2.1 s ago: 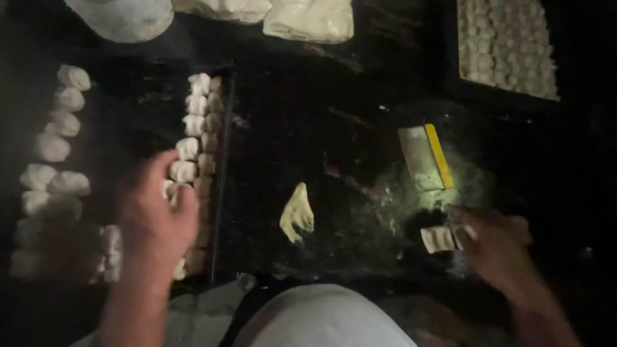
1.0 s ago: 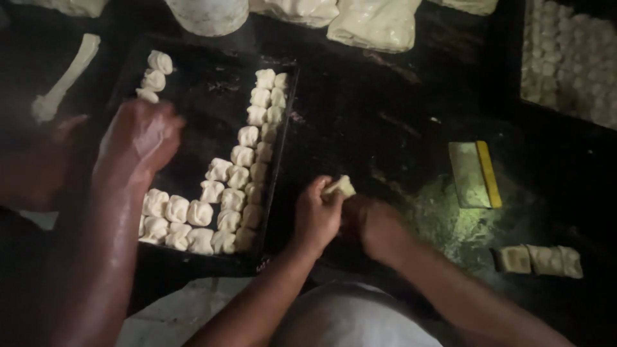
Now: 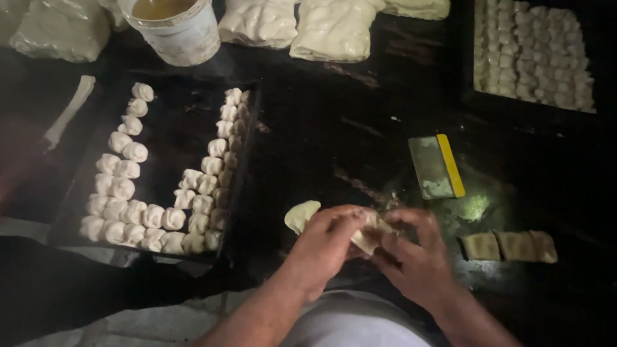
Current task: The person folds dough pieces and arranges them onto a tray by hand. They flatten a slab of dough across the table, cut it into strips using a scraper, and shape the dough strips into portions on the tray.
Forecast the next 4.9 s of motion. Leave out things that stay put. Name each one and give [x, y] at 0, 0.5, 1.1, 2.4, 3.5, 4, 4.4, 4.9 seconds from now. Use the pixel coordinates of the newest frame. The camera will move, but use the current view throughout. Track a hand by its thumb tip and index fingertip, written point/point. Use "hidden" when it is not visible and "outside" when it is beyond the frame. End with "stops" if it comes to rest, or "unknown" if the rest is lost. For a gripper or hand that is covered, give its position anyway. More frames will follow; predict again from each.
small cut dough piece: [370, 232] [386, 232] [339, 208] [210, 150] [205, 158] stops
small cut dough piece: [480, 247] [480, 247] [480, 247] hidden [469, 249] [358, 232] [374, 227] [362, 212]
left hand: [362, 219]/[375, 217] [385, 244]/[368, 228] [331, 218]/[339, 205] [200, 146]/[197, 138] [352, 238]/[352, 209] [355, 226]/[367, 227] [373, 245]/[361, 246] [367, 226]/[370, 215]
right hand: [373, 253]/[378, 236] [406, 226]/[402, 221] [344, 237]/[345, 216] [292, 141]/[287, 133] [478, 264]/[482, 254] [369, 261]/[376, 239] [385, 237]/[377, 222] [380, 254]/[382, 235]

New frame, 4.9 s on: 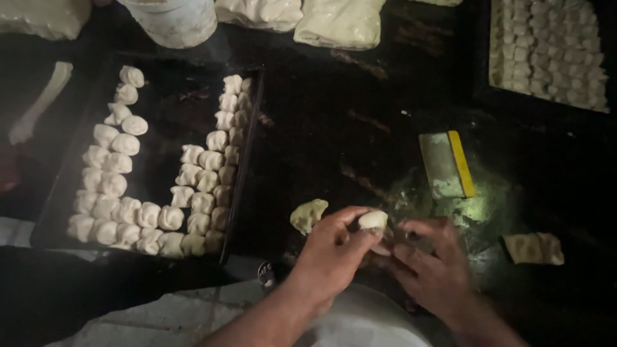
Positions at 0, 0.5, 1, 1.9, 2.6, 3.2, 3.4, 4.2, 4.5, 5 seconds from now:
small cut dough piece: [373, 222] [334, 213] [299, 179] [188, 129] hidden hidden hidden [205, 130] stops
small cut dough piece: [523, 249] [523, 249] [523, 249] [523, 249] [523, 249] [421, 273] [417, 275] [413, 285] [367, 243] [363, 236]
tiny dough bit: hidden hidden hidden hidden hidden hidden hidden hidden [377, 201] [351, 180]
left hand: [375, 234]/[376, 220] [323, 225]/[312, 190] [150, 180]/[140, 154] [186, 123]/[191, 116] [249, 133]/[244, 110] [445, 288]/[446, 280] [434, 276]/[442, 268] [398, 264]/[386, 269] [362, 250]/[354, 254] [362, 250]/[373, 243]
right hand: [387, 261]/[390, 242] [349, 203]/[346, 184] [303, 182]/[298, 162] [341, 168]/[339, 155] [563, 255]/[559, 234] [449, 294]/[458, 269] [435, 304]/[447, 283] [469, 314]/[463, 301] [424, 220]/[419, 192] [376, 242]/[380, 226]

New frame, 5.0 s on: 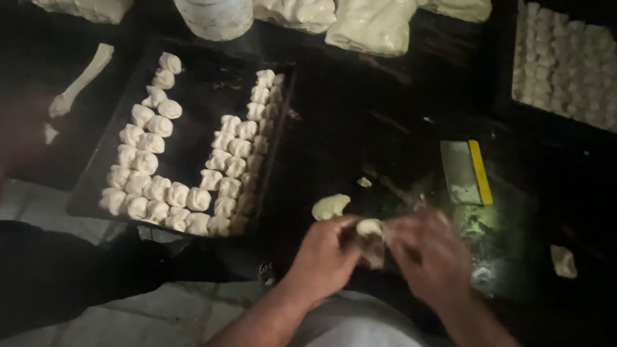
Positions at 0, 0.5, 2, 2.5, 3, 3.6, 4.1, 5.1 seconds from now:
small cut dough piece: [370, 233] [349, 218] [238, 102] hidden hidden [240, 101] stops
small cut dough piece: [563, 261] [563, 261] [563, 261] [563, 261] [568, 288] [298, 190] [334, 181] [440, 236]
left hand: [369, 243]/[379, 238] [333, 221]/[332, 216] [234, 101]/[236, 91] [227, 88]/[223, 77] [387, 206]/[390, 184] [305, 200]/[309, 195] [336, 187]/[333, 168] [434, 245]/[445, 244]
right hand: [383, 239]/[388, 224] [357, 211]/[346, 196] [321, 160]/[317, 143] [457, 237]/[454, 218] [577, 295]/[586, 290] [372, 181]/[365, 172] [348, 230]/[340, 218] [436, 233]/[459, 224]

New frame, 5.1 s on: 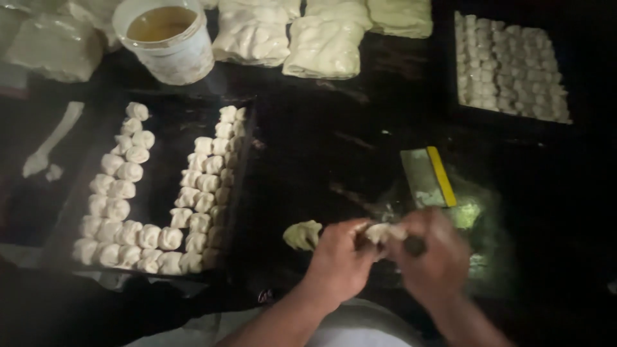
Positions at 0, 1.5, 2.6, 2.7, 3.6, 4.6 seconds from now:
small cut dough piece: [384, 233] [365, 219] [256, 182] [206, 143] [225, 120] [228, 121]
irregular dough scrap: [302, 235] [302, 235] [302, 235] [302, 235] [302, 235] [366, 216]
left hand: [375, 242]/[388, 240] [371, 225]/[374, 214] [186, 206]/[184, 188] [180, 204]/[177, 188] [223, 118]/[225, 111] [260, 181]/[257, 164]
right hand: [384, 232]/[400, 221] [381, 248]/[385, 242] [259, 178]/[258, 170] [218, 139]/[217, 124] [353, 198]/[350, 186] [388, 211]/[377, 202]

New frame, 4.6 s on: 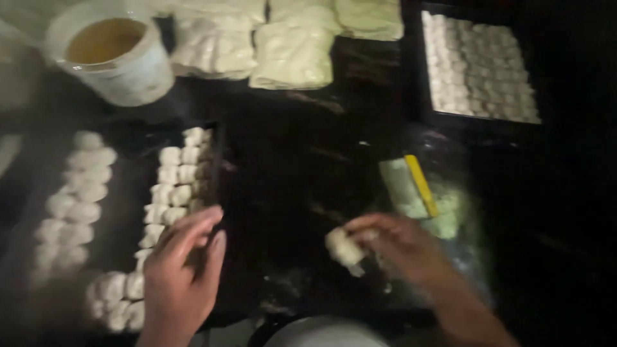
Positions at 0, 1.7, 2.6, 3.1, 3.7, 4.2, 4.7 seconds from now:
irregular dough scrap: [344, 248] hidden [528, 161] stops
metal scraper with yellow handle: [408, 188] [484, 133] [305, 224] [607, 275] [283, 274] [386, 265] [453, 219]
right hand: [366, 237]/[355, 228] [491, 136]/[491, 131] [329, 251]/[322, 235] [609, 268]/[615, 266] [307, 283]/[305, 262] [403, 288]/[406, 283] [458, 225]/[456, 227]

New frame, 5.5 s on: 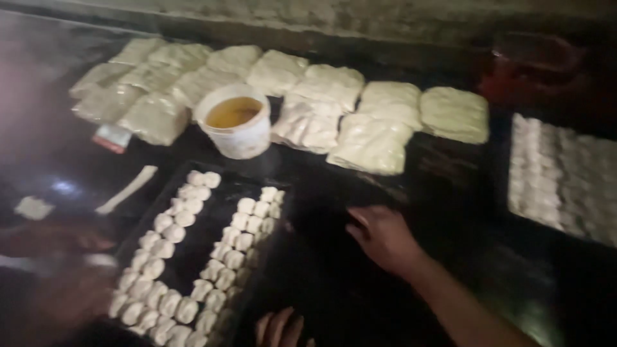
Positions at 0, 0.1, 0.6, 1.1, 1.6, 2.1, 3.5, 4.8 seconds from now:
folded dough slab: [372, 144] [372, 144] [372, 144] [372, 144] [372, 144] [372, 144] [372, 144] [360, 138]
left hand: [296, 324]/[290, 307] [260, 304]/[259, 291] [139, 283]/[142, 274] [256, 274]/[251, 263] [330, 346]/[322, 323] [318, 345]/[311, 318] [309, 346]/[296, 306] unknown
right hand: [352, 230]/[352, 209] [314, 201]/[315, 175] [239, 138]/[245, 135] [368, 207]/[376, 215] [494, 265]/[526, 254] outside outside [367, 133]/[377, 119]

